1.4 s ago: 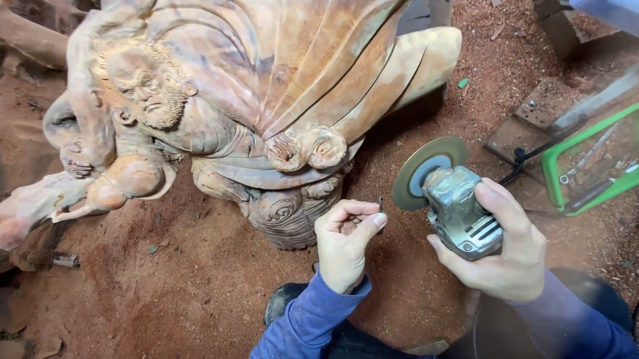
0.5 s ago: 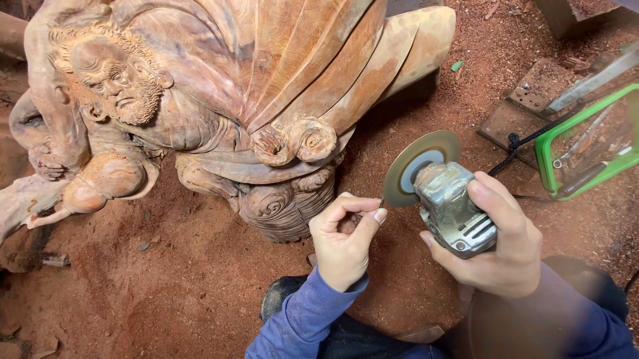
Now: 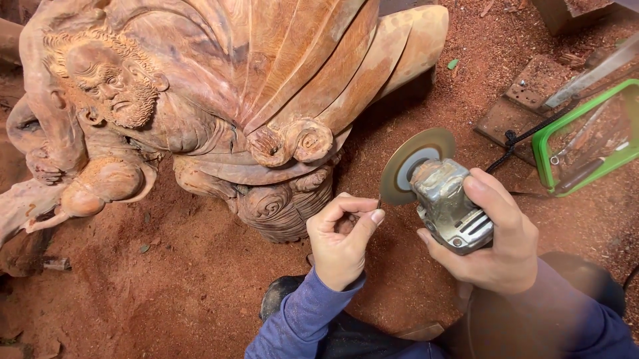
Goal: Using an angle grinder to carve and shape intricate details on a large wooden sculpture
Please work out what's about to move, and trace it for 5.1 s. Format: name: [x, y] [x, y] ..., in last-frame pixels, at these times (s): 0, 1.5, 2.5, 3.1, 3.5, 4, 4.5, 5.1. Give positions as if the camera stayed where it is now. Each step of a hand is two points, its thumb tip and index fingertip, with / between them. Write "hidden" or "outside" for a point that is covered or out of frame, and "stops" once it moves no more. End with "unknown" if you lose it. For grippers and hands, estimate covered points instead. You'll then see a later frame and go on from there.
right hand: [425, 232]/[474, 184] [424, 238]/[472, 188] [423, 238]/[471, 186] [421, 237]/[467, 188] stops

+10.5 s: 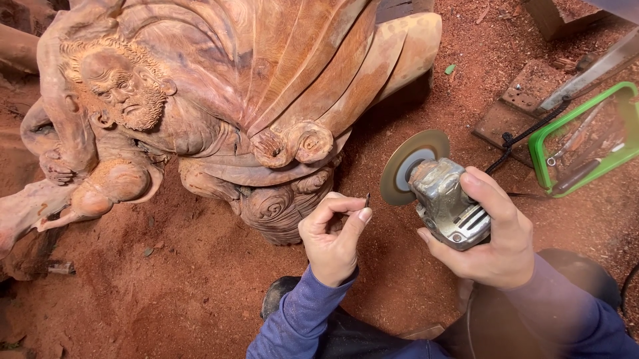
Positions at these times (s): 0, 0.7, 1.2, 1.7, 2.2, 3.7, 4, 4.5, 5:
angle grinder with gold disc: [442, 194] [432, 201] [431, 202] [435, 201] [433, 201] [436, 199] [431, 201] stops
right hand: [424, 233]/[469, 180] [415, 235]/[456, 191] [415, 237]/[456, 190] [417, 237]/[460, 189] [418, 239]/[459, 189] [418, 235]/[461, 187] [415, 235]/[455, 191] stops

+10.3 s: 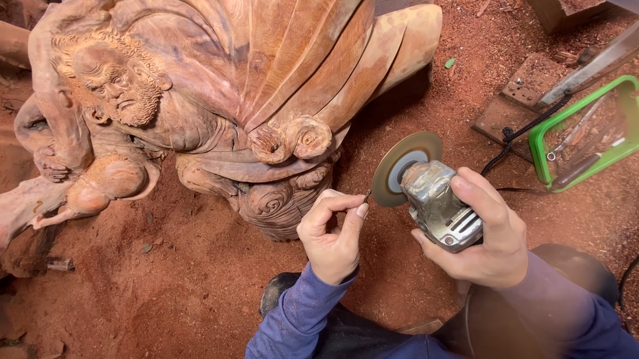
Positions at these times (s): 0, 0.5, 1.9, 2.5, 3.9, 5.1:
small metal carving bit: [366, 196] [365, 197] [355, 195] [351, 191] [360, 194] [363, 196]
left hand: [362, 203]/[362, 201] [362, 202]/[362, 202] [354, 200]/[351, 199] [351, 199]/[348, 196] [356, 201]/[358, 202] [358, 204]/[360, 205]
right hand: [417, 235]/[460, 184] [415, 234]/[456, 184] [425, 229]/[475, 175] [424, 230]/[473, 176] [411, 230]/[448, 189] [412, 232]/[450, 187]

